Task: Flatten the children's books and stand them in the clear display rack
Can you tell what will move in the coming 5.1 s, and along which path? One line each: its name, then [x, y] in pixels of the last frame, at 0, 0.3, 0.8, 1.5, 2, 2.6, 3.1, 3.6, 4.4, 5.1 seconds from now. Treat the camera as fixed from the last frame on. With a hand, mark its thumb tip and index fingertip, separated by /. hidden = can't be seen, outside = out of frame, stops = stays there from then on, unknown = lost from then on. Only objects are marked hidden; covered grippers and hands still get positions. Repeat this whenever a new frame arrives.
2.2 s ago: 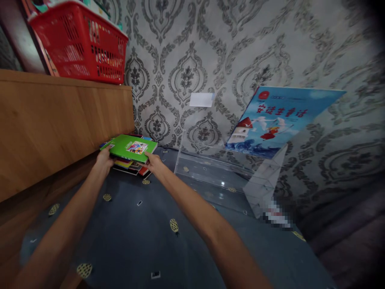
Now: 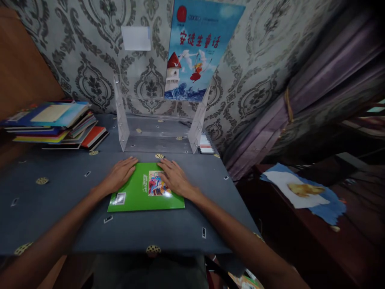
green Journey to the West children's book: [148, 185] [147, 185] [148, 184] [147, 179] [153, 161] [157, 185] [156, 188] [157, 188] [156, 185] [155, 185]
left hand: [135, 169]/[140, 162] [133, 168]/[137, 162] [156, 215]/[159, 187] [149, 196]/[153, 189] [133, 155]/[132, 163] [142, 174]/[133, 183] [141, 165]/[144, 163] [141, 166]/[144, 163] [140, 166]/[144, 163] [172, 229]/[184, 222]
right hand: [159, 174]/[156, 165] [166, 170]/[165, 161] [170, 170]/[162, 162] [172, 162]/[164, 169] [178, 164]/[171, 157] [169, 173]/[174, 181] [155, 170]/[151, 167] [158, 171]/[156, 161] [168, 167]/[164, 159] [168, 164]/[164, 158]

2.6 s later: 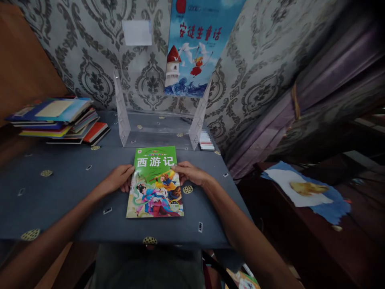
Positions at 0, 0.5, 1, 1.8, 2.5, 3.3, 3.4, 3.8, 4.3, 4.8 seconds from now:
left hand: [140, 168]/[132, 177] [140, 160]/[144, 158] [141, 161]/[144, 158] [140, 161]/[143, 158] [168, 222]/[181, 215] [165, 218]/[178, 220] [163, 212]/[174, 210] [146, 183]/[151, 177] [141, 175]/[144, 171] [144, 178]/[147, 175]
right hand: [167, 168]/[172, 175] [153, 165]/[150, 162] [157, 166]/[156, 157] [167, 163]/[164, 155] [168, 159]/[164, 154] [168, 164]/[164, 158] [167, 167]/[164, 160] [165, 192]/[162, 181] [123, 243]/[122, 213] [170, 236]/[165, 209]

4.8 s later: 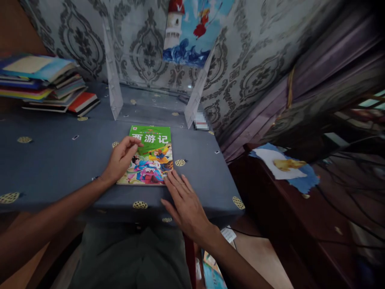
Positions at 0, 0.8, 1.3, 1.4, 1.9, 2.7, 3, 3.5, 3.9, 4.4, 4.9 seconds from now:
green Journey to the West children's book: [148, 153] [149, 156] [149, 157] [149, 157] [150, 158] [148, 158] [148, 157] [148, 156] [149, 153] [143, 147] [140, 137]
left hand: [137, 145]/[140, 144] [142, 135]/[144, 130] [141, 135]/[141, 128] [141, 135]/[141, 128] [140, 135]/[141, 129] [165, 136]/[168, 132] [168, 142]/[173, 138] [171, 163]/[176, 157] [173, 183]/[182, 177] [160, 187]/[156, 189] [130, 156]/[119, 164]
right hand: [162, 200]/[158, 176] [158, 137]/[155, 130] [160, 138]/[158, 130] [160, 138]/[159, 130] [172, 134]/[164, 128] [173, 133]/[165, 126] [174, 132]/[166, 126] [173, 132]/[165, 127] [172, 134]/[165, 127] [171, 137]/[169, 136] [159, 159]/[162, 154]

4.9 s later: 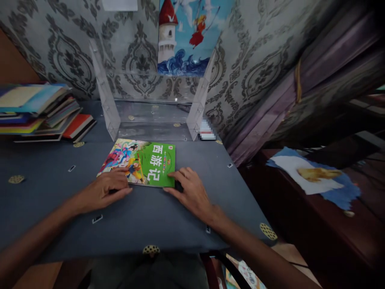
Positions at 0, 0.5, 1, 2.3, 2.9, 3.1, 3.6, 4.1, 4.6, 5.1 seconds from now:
green Journey to the West children's book: [141, 163] [141, 158] [142, 158] [140, 158] [139, 164] [139, 166] [142, 175] [151, 175] stops
left hand: [132, 191]/[119, 202] [135, 175]/[131, 188] [136, 151]/[139, 146] [126, 151]/[129, 145] [122, 159]/[126, 151] [124, 163]/[125, 153] [125, 170]/[121, 164] [139, 177]/[133, 177] [151, 174]/[152, 161] [144, 168]/[140, 153]
right hand: [165, 186]/[167, 178] [162, 172]/[165, 166] [138, 155]/[139, 144] [154, 165]/[157, 151] [156, 169]/[156, 154] [157, 172]/[156, 155] [169, 177]/[163, 159] [177, 156]/[168, 153] [152, 179]/[157, 157] [155, 197]/[158, 172]

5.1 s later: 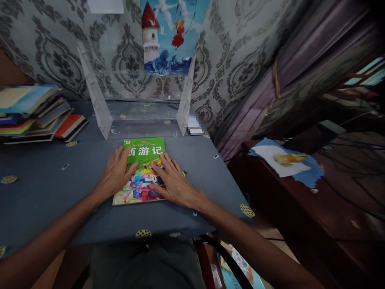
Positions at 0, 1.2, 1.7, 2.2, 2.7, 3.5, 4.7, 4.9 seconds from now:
left hand: [136, 162]/[133, 148] [129, 155]/[130, 150] [128, 150]/[126, 146] [132, 150]/[136, 145] [135, 152]/[138, 143] [141, 148]/[144, 145] [166, 156]/[167, 147] [167, 158]/[168, 148]
right hand: [147, 187]/[149, 165] [160, 146]/[159, 145] [160, 148]/[162, 153] [167, 151]/[169, 151] [138, 153]/[136, 144] [141, 155]/[142, 145] [171, 149]/[162, 140] [171, 149]/[162, 140]

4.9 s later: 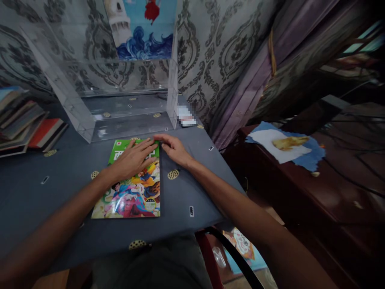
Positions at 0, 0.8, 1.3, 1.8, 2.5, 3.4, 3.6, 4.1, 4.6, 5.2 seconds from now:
green Journey to the West children's book: [131, 175] [134, 171] [133, 162] [132, 164] [132, 164] [132, 163] [132, 162] [132, 162] [130, 162] [129, 164]
left hand: [157, 157]/[158, 145] [160, 211]/[166, 176] [163, 196]/[164, 165] [152, 150]/[154, 141] [152, 155]/[156, 147] [153, 165]/[159, 159] [153, 166]/[159, 160] [154, 176]/[161, 170] [154, 195]/[165, 188] [147, 208]/[161, 193]
right hand: [162, 145]/[150, 137] [158, 144]/[146, 137] [156, 141]/[145, 137] [156, 136]/[144, 132] [158, 139]/[146, 137] [161, 147]/[147, 148] [161, 148]/[148, 149] [164, 156]/[150, 157] [168, 177]/[150, 173] [170, 196]/[149, 184]

